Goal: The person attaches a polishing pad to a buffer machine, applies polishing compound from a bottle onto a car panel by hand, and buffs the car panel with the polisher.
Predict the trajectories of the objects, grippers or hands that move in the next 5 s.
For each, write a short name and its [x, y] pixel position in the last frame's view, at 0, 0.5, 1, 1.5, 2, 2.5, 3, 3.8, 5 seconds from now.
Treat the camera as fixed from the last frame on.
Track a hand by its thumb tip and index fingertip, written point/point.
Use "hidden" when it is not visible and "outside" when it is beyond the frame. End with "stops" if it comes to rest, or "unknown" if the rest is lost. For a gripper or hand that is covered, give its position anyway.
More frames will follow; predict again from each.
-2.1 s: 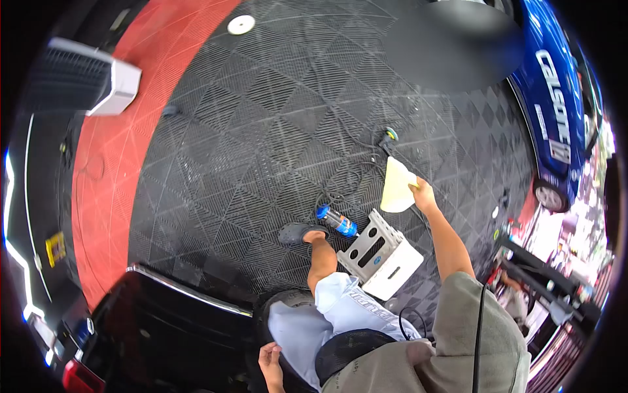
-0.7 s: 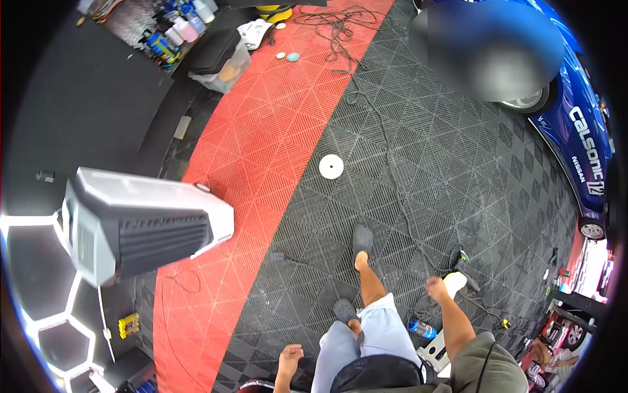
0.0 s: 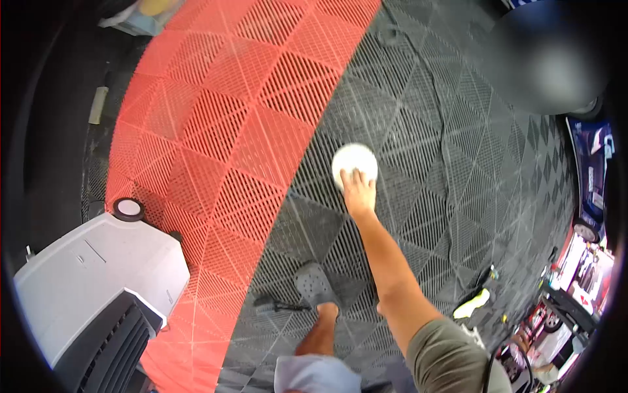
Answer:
white polishing pad with green rim and black back: [354, 165] outside hidden hidden hidden hidden outside outside [480, 386]
right hand: [347, 187]/[345, 166] outside unknown

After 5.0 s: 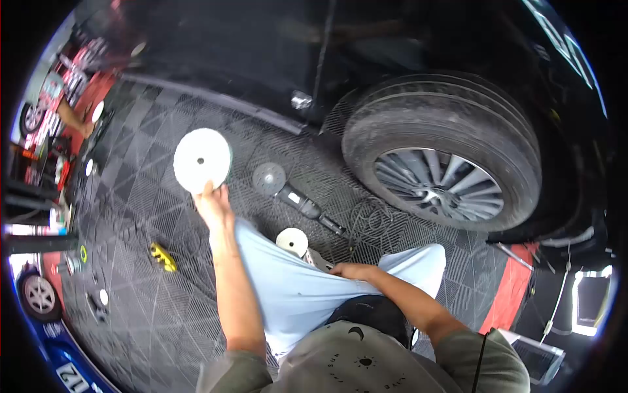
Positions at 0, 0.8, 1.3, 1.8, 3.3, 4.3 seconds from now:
white polishing pad with green rim and black back: [202, 161] [219, 160] [188, 216] [234, 193] [283, 200] [300, 213]
left hand: [208, 176]/[200, 170] [217, 180]/[216, 164] [186, 249]/[178, 231] [235, 193]/[207, 180] [283, 190]/[285, 187] [300, 218]/[303, 205]
right hand: [333, 280]/[326, 280] [345, 283]/[339, 273] [304, 276]/[299, 270] [322, 273]/[316, 264] [326, 268]/[317, 260] [323, 268]/[314, 251]

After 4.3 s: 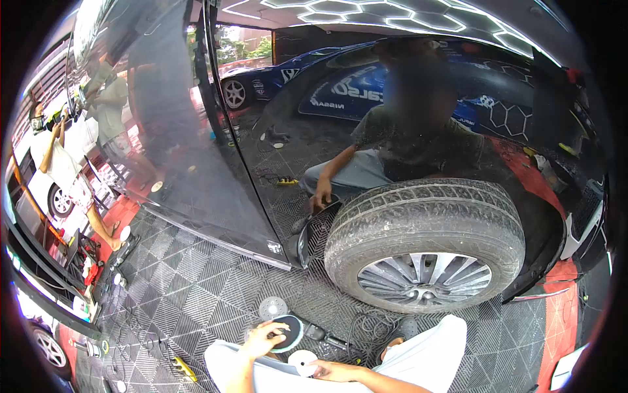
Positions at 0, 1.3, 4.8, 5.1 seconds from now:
white polishing pad with green rim and black back: [285, 333] [307, 344] [319, 342] [321, 353]
left hand: [284, 337]/[286, 327] [293, 323]/[304, 326] [321, 360]/[328, 346] [315, 364]/[326, 341]
right hand: [315, 377]/[308, 364] [322, 343]/[325, 328] [334, 339]/[330, 334] [333, 338]/[332, 332]

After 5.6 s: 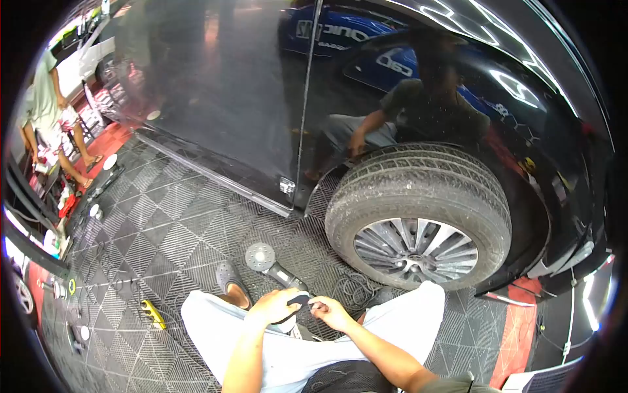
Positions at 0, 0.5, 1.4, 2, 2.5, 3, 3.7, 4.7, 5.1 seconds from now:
white polishing pad with green rim and black back: [292, 306] [199, 256] [170, 251] [260, 264] [252, 275] [235, 299] [234, 294] [232, 287] [233, 285]
black polisher with blue backing plate: [280, 274] [280, 274] [280, 276] [247, 288] [272, 353] [276, 391] [289, 286] [282, 317] [282, 314]
left hand: [297, 306]/[300, 292] [203, 268]/[194, 254] [160, 260]/[168, 251] [253, 266]/[268, 257] [242, 304]/[267, 289] [202, 317]/[216, 300] [204, 290]/[220, 280] [206, 295]/[240, 279] [210, 295]/[240, 280]
right hand: [312, 309]/[309, 301] [303, 327]/[301, 319] [278, 282]/[282, 270] [332, 296]/[241, 314] [335, 369]/[289, 355] [309, 388]/[278, 370] [406, 354]/[295, 327] [333, 331]/[289, 331] [334, 325]/[284, 325]

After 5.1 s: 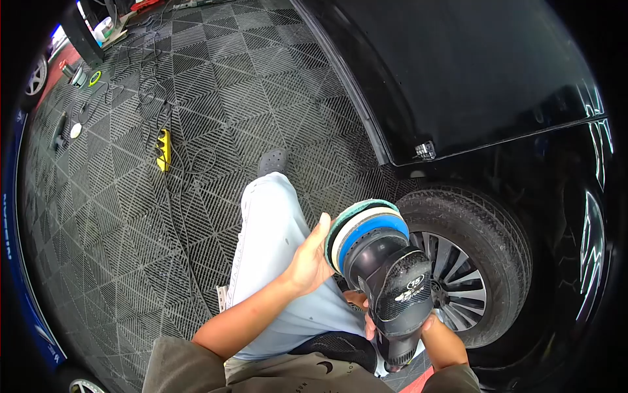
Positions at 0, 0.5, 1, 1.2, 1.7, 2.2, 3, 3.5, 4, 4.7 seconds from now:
white polishing pad with green rim and black back: [357, 217] [360, 220] [361, 218] [366, 218] [366, 224] [390, 238] [350, 261] [370, 248] [371, 266] [370, 267]
black polisher with blue backing plate: [392, 287] [394, 288] [376, 292] [364, 299] [367, 307] [376, 329] [399, 303] [433, 294] [422, 297] [421, 301]
left hand: [322, 209]/[361, 214] [326, 213]/[364, 218] [324, 220]/[358, 223] [330, 235]/[343, 225] [293, 229]/[321, 232] [331, 194]/[364, 193] [346, 214]/[393, 214] [292, 177]/[335, 170] [376, 220]/[404, 187] [392, 204]/[429, 203]
right hand: [424, 325]/[375, 294] [423, 325]/[371, 295] [413, 327]/[369, 288] [400, 343]/[360, 297] [384, 358]/[385, 304] [402, 370]/[405, 323] [389, 369]/[428, 307] [416, 353]/[451, 300] [408, 357]/[440, 303] [401, 358]/[443, 312]

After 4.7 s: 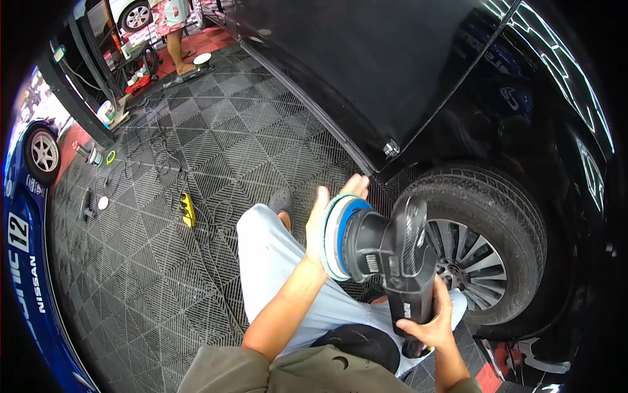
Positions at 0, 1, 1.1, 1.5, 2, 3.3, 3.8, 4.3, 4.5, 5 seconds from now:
white polishing pad with green rim and black back: [332, 236] [324, 244] [318, 244] [329, 232] [334, 212] [274, 156] [267, 161] [265, 158] [267, 162] [283, 154]
black polisher with blue backing plate: [400, 263] [394, 268] [392, 269] [399, 259] [392, 237] [321, 185] [315, 189] [314, 188] [321, 187] [333, 193]
left hand: [322, 183]/[364, 178] [305, 202]/[347, 191] [297, 197]/[341, 190] [230, 207]/[257, 183] [398, 281]/[396, 243] [307, 178]/[339, 167] [300, 180]/[333, 169] [298, 187]/[333, 171] [305, 190]/[335, 177] [319, 207]/[341, 191]
right hand: [398, 321]/[429, 270] [396, 325]/[421, 271] [395, 327]/[420, 273] [401, 317]/[429, 266] [392, 294]/[420, 251] [367, 250]/[365, 221] [358, 253]/[361, 223] [357, 254]/[359, 225] [359, 254]/[361, 230] [344, 213]/[330, 230]

